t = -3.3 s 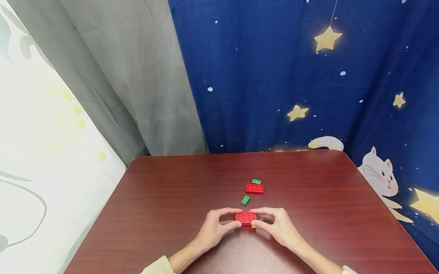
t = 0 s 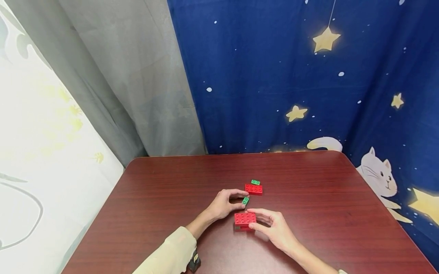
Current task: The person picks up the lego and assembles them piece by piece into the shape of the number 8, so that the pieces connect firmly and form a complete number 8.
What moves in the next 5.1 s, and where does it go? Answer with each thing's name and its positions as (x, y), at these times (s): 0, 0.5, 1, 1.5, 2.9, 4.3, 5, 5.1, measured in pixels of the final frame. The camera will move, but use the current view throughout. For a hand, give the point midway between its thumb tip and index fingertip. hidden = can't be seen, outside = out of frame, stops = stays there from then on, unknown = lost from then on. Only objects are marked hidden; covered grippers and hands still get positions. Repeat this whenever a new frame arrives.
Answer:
small green lego brick: (246, 201) (245, 201) (242, 198) (241, 198) (236, 213) stops
left hand: (244, 201) (244, 201) (240, 199) (238, 200) (235, 213) (236, 216) stops

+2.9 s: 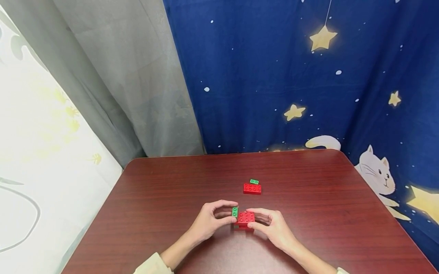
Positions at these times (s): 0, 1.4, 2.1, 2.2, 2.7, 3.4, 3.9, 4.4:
right hand: (244, 218) (243, 219) (243, 219) (243, 219) (243, 219) (243, 219) (248, 208) (256, 189)

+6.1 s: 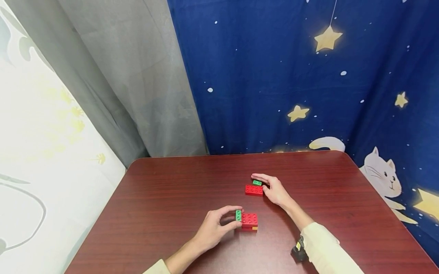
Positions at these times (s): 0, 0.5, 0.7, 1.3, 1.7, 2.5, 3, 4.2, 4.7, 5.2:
small green lego brick: (257, 183) (257, 184) (257, 184) (255, 184) (252, 190) (251, 189) (253, 188) (257, 202) (255, 211) (255, 216)
long red lego brick: (254, 190) (252, 191) (252, 191) (250, 192) (247, 194) stops
right hand: (254, 181) (252, 184) (252, 184) (252, 185) (251, 189) (246, 189) (247, 190) (250, 204) (248, 213) (247, 217)

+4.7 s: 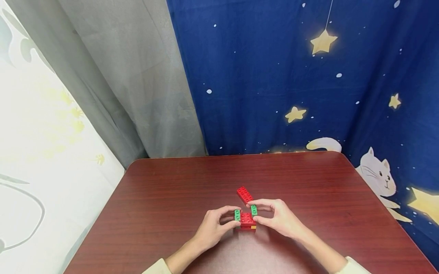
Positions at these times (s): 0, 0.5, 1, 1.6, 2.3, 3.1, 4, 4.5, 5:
left hand: (238, 218) (238, 218) (238, 218) (237, 218) (237, 218) (238, 216) (238, 216) (233, 189) (237, 188)

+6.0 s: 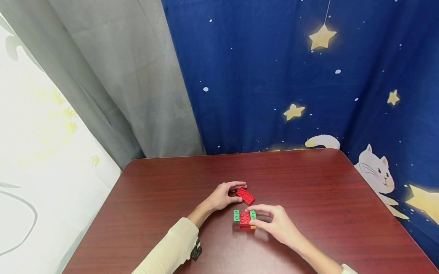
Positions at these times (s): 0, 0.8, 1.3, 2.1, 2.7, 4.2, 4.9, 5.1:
long red lego brick: (246, 196) (248, 198) (245, 193) (246, 197) (246, 204) (245, 212) stops
left hand: (241, 193) (241, 195) (237, 191) (238, 197) (237, 203) (236, 213) stops

